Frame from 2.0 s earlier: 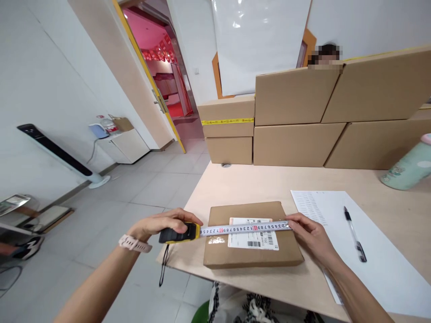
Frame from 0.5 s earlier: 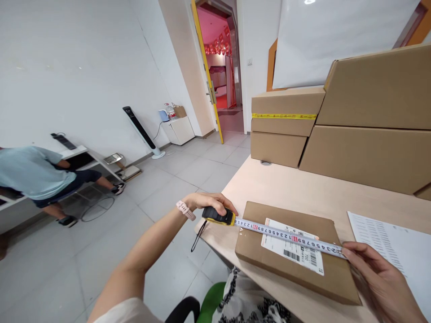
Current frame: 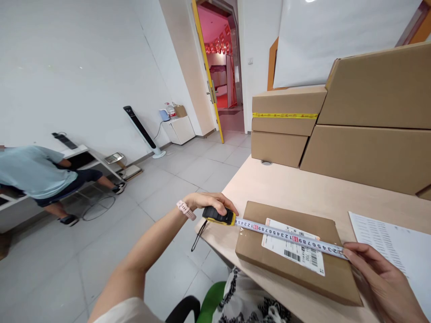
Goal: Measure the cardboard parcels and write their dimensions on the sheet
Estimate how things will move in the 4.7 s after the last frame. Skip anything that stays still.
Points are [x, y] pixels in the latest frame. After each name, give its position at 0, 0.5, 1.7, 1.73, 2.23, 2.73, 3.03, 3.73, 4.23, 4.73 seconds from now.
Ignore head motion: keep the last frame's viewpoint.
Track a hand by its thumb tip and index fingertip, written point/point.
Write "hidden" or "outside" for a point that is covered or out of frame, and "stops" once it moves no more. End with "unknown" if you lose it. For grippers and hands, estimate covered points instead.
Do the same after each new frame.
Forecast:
small cardboard parcel with shipping label: [294, 250] [294, 250] [285, 216] stops
yellow and black tape measure: [220, 215] [220, 215] [226, 267] [230, 269] [234, 266] [233, 275] [237, 280] [240, 286] [243, 281] [259, 251]
left hand: [224, 215]/[238, 217] [224, 215]/[238, 217] [223, 246]/[242, 237] [227, 247]/[245, 239] [241, 242]/[254, 246] [245, 254]/[254, 256] [245, 260]/[259, 259] [248, 271]/[262, 258] [251, 259]/[267, 250] [261, 225]/[277, 231]

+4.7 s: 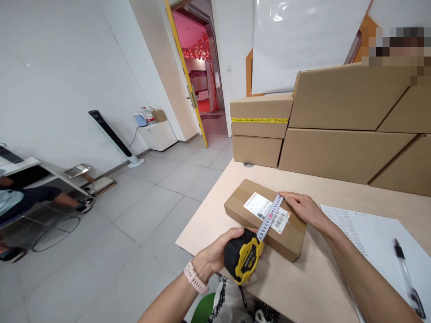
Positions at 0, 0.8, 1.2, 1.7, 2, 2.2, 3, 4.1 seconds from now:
small cardboard parcel with shipping label: [266, 218] [266, 218] [266, 218] [266, 218] [266, 218] [266, 218] [278, 189] [278, 185]
yellow and black tape measure: [243, 256] [244, 257] [244, 257] [243, 256] [205, 237] [204, 225] [224, 189] [245, 213]
left hand: [243, 229]/[259, 233] [246, 234]/[260, 233] [246, 234]/[260, 232] [245, 234]/[259, 233] [198, 225]/[211, 210] [200, 213]/[210, 204] [220, 176]/[231, 178] [246, 187]/[260, 196]
right hand: [285, 195]/[277, 197] [285, 195]/[277, 196] [286, 195]/[277, 196] [287, 194]/[277, 193] [320, 219]/[311, 206] [321, 250]/[311, 233] [301, 204]/[309, 185] [298, 200]/[301, 186]

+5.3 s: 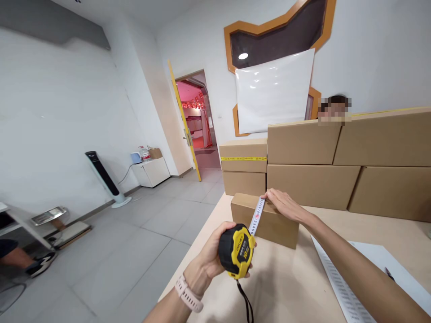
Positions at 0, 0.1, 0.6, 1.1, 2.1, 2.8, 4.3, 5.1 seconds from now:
yellow and black tape measure: [236, 250] [237, 251] [237, 251] [237, 261] [237, 267] [231, 263] stops
black and clear pen: [391, 277] [391, 277] [391, 277] [391, 277] [406, 309] outside [429, 302] [429, 300]
left hand: [236, 223]/[251, 235] [235, 223]/[250, 235] [236, 224]/[252, 236] [242, 245]/[253, 236] [235, 282]/[249, 247] outside/[394, 317] outside/[387, 312] outside/[386, 312]
right hand: [269, 192]/[263, 201] [269, 192]/[263, 201] [270, 191]/[266, 202] [272, 191]/[269, 192] [387, 276]/[403, 288] [400, 266]/[402, 278] [365, 273]/[390, 293] [368, 275]/[391, 293]

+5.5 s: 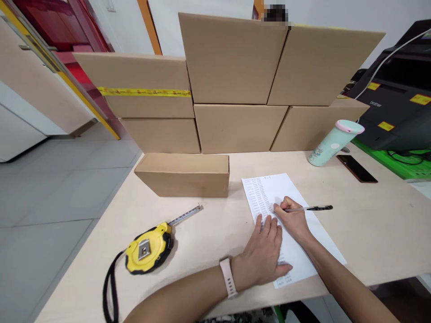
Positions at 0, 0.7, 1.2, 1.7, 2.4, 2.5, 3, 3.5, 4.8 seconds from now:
small cardboard parcel with shipping label: [184, 175] [184, 175] [184, 175] [184, 175] [184, 175] [184, 175] [184, 175] [184, 175] [180, 232]
yellow and black tape measure: [149, 249] [149, 249] [149, 249] [149, 249] [149, 249] [149, 249] [149, 249] [149, 249] outside
black and clear pen: [303, 209] [303, 208] [304, 208] [304, 208] [305, 208] [305, 208] [305, 208] [290, 214] [281, 213]
right hand: [275, 204]/[286, 212] [276, 204]/[287, 212] [276, 204]/[287, 212] [277, 204]/[287, 212] [278, 204]/[288, 211] [278, 204]/[288, 211] [278, 204]/[288, 211] [290, 201]/[282, 195] [195, 260]/[174, 252]

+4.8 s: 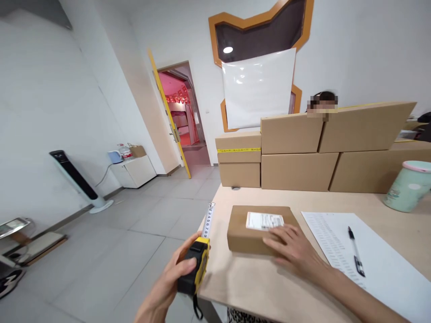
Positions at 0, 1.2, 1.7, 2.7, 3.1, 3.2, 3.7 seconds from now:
yellow and black tape measure: [194, 266] [206, 225] [213, 216] [210, 223] stops
left hand: [195, 259]/[202, 236] [208, 209]/[216, 216] [207, 210]/[212, 209] [208, 216]/[213, 213] [208, 218]/[213, 215] stops
right hand: [275, 251]/[264, 236] [297, 226]/[291, 223] [297, 229]/[293, 226] [300, 226]/[300, 228] [298, 225]/[305, 232] stops

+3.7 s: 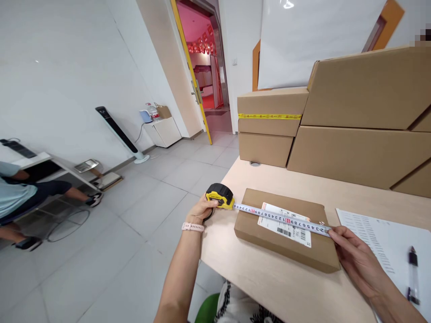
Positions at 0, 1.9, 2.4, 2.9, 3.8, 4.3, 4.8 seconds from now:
yellow and black tape measure: [220, 196] outside outside outside outside outside outside
left hand: [217, 195]/[223, 192] outside/[266, 309] outside/[299, 286] unknown
right hand: [330, 231]/[337, 240] [349, 201]/[344, 198] [289, 192]/[287, 193] [290, 198]/[289, 201] stops

